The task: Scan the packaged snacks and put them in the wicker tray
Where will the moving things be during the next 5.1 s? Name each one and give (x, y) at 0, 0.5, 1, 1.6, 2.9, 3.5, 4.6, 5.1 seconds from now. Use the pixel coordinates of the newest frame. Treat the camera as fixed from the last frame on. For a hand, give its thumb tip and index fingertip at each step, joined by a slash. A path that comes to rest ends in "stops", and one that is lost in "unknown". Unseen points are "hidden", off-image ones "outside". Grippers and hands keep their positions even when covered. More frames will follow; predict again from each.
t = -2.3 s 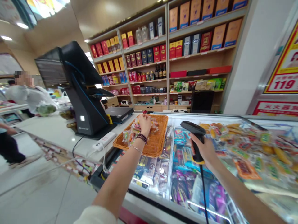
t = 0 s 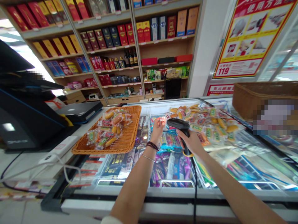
black handheld barcode scanner: (181, 128) (181, 127) (181, 127) (181, 128) (179, 121) (231, 130) (177, 126) (178, 124)
clear-wrapped yellow snack: hidden hidden hidden hidden hidden (192, 120) (160, 121) (132, 110)
left hand: (164, 123)/(163, 121) (165, 122)/(162, 121) (166, 121)/(161, 120) (166, 121)/(160, 121) (143, 109)/(142, 105) (197, 130)/(194, 125) (166, 122)/(163, 119) (137, 105)/(134, 105)
right hand: (175, 130)/(181, 139) (175, 130)/(181, 139) (175, 130)/(181, 139) (176, 130)/(181, 139) (173, 121)/(177, 127) (221, 129)/(224, 138) (172, 129)/(177, 137) (173, 127)/(178, 135)

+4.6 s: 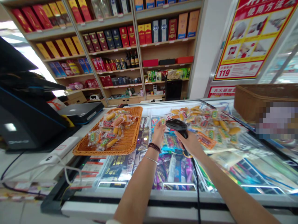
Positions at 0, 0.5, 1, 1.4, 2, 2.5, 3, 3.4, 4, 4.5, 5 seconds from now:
black handheld barcode scanner: (179, 127) (180, 126) (208, 120) (246, 128) (181, 126) (178, 130) stops
orange snack packet: (206, 141) (206, 141) (208, 140) (209, 139) (159, 121) (158, 118) (158, 119) stops
clear-wrapped yellow snack: (162, 123) (133, 110) hidden hidden hidden hidden hidden hidden hidden hidden hidden
left hand: (167, 123)/(164, 120) (139, 106)/(136, 106) (148, 108)/(146, 104) (206, 139)/(213, 134) (164, 119)/(162, 119) (161, 119)/(157, 116) (162, 118)/(158, 115) (162, 120)/(157, 116) (164, 122)/(162, 117) (166, 125)/(163, 115) (166, 124)/(163, 115)
right hand: (174, 131)/(179, 139) (175, 128)/(179, 137) (200, 121)/(202, 128) (235, 125)/(237, 136) (177, 128)/(182, 135) (176, 135)/(181, 141) stops

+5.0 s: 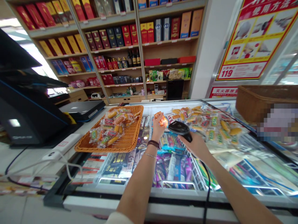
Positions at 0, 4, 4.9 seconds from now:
orange snack packet: (161, 119) (132, 124) (132, 124)
left hand: (167, 124)/(165, 114) (164, 122)/(161, 123) (160, 122)/(157, 122)
right hand: (178, 135)/(183, 140) (179, 128)/(185, 135) (176, 137)/(182, 143)

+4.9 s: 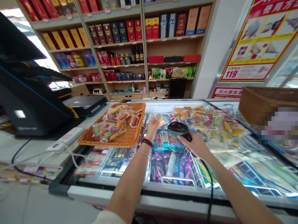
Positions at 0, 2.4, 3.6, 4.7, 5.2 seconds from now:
black handheld barcode scanner: (180, 130) (226, 123) (193, 126) (188, 124) (181, 118)
yellow snack packet with green label: hidden (180, 111) hidden (170, 118) (164, 116)
left hand: (162, 120)/(159, 119) (186, 117)/(186, 115) unknown
right hand: (178, 135)/(183, 141) (222, 117)/(220, 127) (188, 126)/(190, 134) (184, 128)/(187, 137) (175, 118)/(179, 126)

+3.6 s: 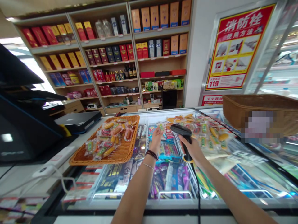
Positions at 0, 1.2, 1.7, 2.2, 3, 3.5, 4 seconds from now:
black handheld barcode scanner: (183, 134) (178, 133) (171, 128) (172, 124) (193, 129) (181, 133) (179, 135)
red and white snack packet: hidden hidden hidden hidden (172, 126) (161, 128) (163, 131)
right hand: (178, 135)/(182, 143) (174, 137)/(179, 146) (166, 129)/(171, 136) (167, 124)/(170, 129) (188, 129)/(192, 137) (177, 136)/(182, 144) (175, 139)/(181, 146)

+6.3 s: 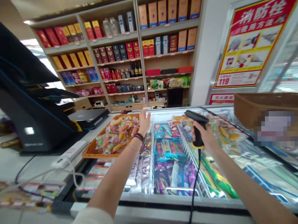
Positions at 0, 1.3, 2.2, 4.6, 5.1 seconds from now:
black handheld barcode scanner: (198, 122) (192, 132) (189, 133) (215, 128) (193, 132)
right hand: (192, 121)/(194, 126) (187, 134)/(192, 143) (184, 137)/(190, 146) (210, 126)/(212, 134) (188, 134)/(193, 143)

